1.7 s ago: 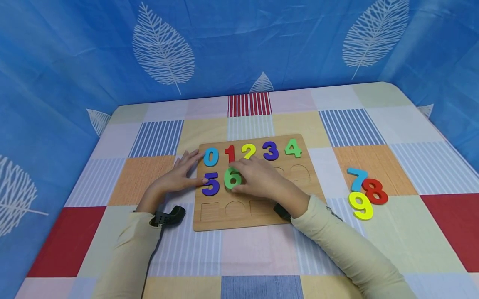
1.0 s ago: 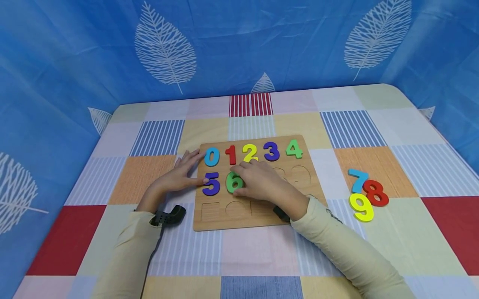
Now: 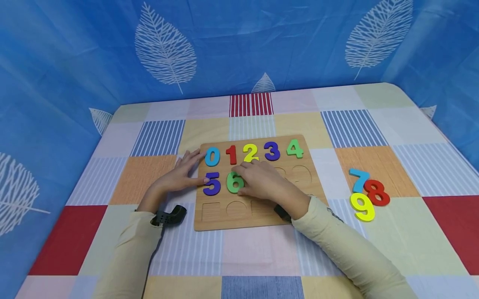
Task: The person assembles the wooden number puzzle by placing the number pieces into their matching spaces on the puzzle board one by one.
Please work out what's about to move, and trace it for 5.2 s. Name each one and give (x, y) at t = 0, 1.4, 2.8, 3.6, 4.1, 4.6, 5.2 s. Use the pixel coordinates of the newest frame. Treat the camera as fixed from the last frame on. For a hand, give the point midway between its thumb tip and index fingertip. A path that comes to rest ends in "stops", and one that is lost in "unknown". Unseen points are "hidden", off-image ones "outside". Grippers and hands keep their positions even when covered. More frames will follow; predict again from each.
light blue number 7 piece: (360, 179) (360, 179) (360, 178) (310, 169) (279, 172) (261, 174) (256, 177)
right hand: (236, 182) (294, 178) (355, 178) (308, 170) (276, 172) (258, 174) (251, 177)

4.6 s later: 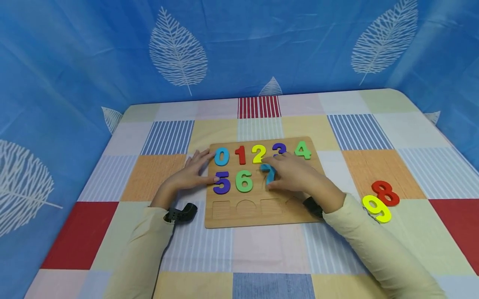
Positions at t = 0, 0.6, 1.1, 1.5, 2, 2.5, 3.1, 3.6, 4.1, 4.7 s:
red number 8 piece: (385, 194) (385, 194) (385, 194) (385, 194) (385, 194) (386, 193) (387, 193) (385, 190) (342, 168) (302, 168)
right hand: (266, 174) (260, 177) (263, 177) (272, 178) (295, 180) (342, 185) (386, 199) (380, 193) (339, 168) (300, 166)

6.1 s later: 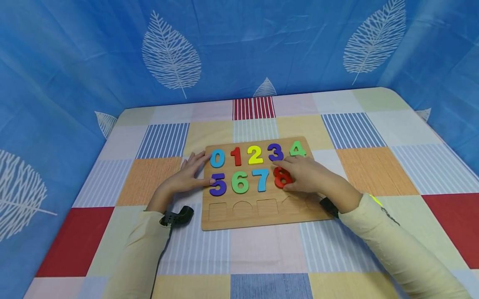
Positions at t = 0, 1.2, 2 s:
yellow number 9 piece: (376, 201) (376, 201) (375, 211)
right hand: (280, 176) (350, 192) (370, 214)

